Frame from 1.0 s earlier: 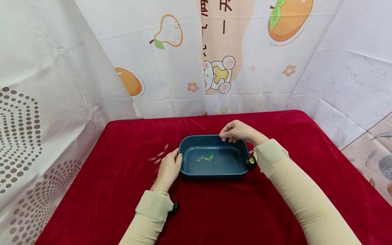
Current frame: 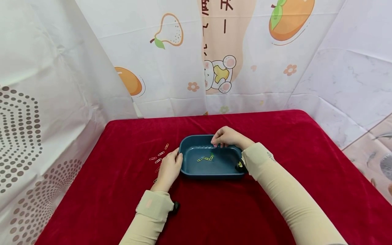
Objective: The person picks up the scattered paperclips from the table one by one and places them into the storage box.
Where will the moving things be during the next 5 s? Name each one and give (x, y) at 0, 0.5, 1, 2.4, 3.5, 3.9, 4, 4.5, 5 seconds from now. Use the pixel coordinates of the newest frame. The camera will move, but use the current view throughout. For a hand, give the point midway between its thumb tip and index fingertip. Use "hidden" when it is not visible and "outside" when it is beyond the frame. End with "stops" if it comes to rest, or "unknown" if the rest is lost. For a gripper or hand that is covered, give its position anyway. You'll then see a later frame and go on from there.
pink paperclip: (215, 146) (215, 148) (213, 156) stops
right hand: (211, 143) (211, 146) (212, 140) (241, 133) (253, 144) (259, 146) (260, 147) (262, 148) (261, 151)

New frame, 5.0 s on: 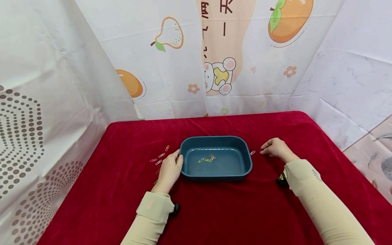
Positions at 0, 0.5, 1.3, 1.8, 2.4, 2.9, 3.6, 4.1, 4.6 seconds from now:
red paperclip: (262, 151) (262, 151) (261, 151) (261, 147) (254, 137) (243, 134) (227, 138) (219, 141) (215, 143)
right hand: (261, 152) (261, 154) (261, 155) (261, 149) (254, 137) (242, 135) (226, 138) (218, 139) (214, 141)

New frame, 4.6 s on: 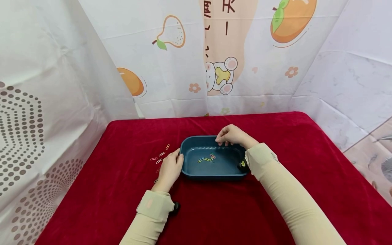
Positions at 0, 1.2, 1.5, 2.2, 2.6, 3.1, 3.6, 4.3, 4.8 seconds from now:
red paperclip: (216, 142) (216, 149) (215, 154) stops
right hand: (215, 141) (215, 147) (215, 145) (218, 133) (224, 130) (236, 133) (245, 138) (251, 148) (253, 152)

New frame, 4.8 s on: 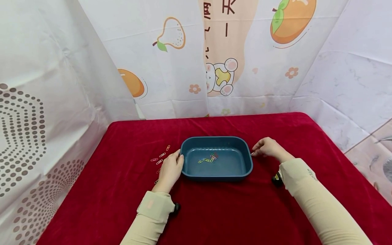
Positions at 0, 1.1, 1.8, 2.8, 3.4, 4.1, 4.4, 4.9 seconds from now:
white paperclip: (254, 153) (253, 153) (252, 150) (250, 137) (240, 135) (224, 135) (219, 136) (213, 140)
right hand: (253, 153) (253, 156) (252, 152) (250, 139) (240, 135) (224, 135) (219, 137) (212, 142)

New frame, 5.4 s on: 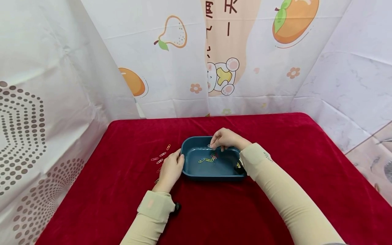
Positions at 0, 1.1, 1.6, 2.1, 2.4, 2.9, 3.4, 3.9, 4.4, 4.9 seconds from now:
left hand: (180, 152) (181, 153) (181, 152) (181, 153) (180, 152) (174, 152) (165, 151) (159, 160) (157, 176) (156, 182)
right hand: (209, 148) (212, 136) (220, 126) (235, 124) (243, 127) (249, 138) (247, 146) stops

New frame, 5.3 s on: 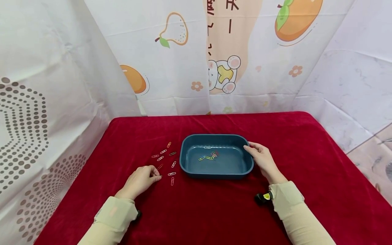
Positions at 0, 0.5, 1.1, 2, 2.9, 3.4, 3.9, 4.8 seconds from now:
green paperclip: (159, 176) (162, 167) (181, 143) (215, 134) (227, 147) (226, 147) (225, 151) (221, 158)
left hand: (156, 180) (158, 171) (178, 145) (214, 136) (227, 148) (226, 149) (225, 152) (221, 138)

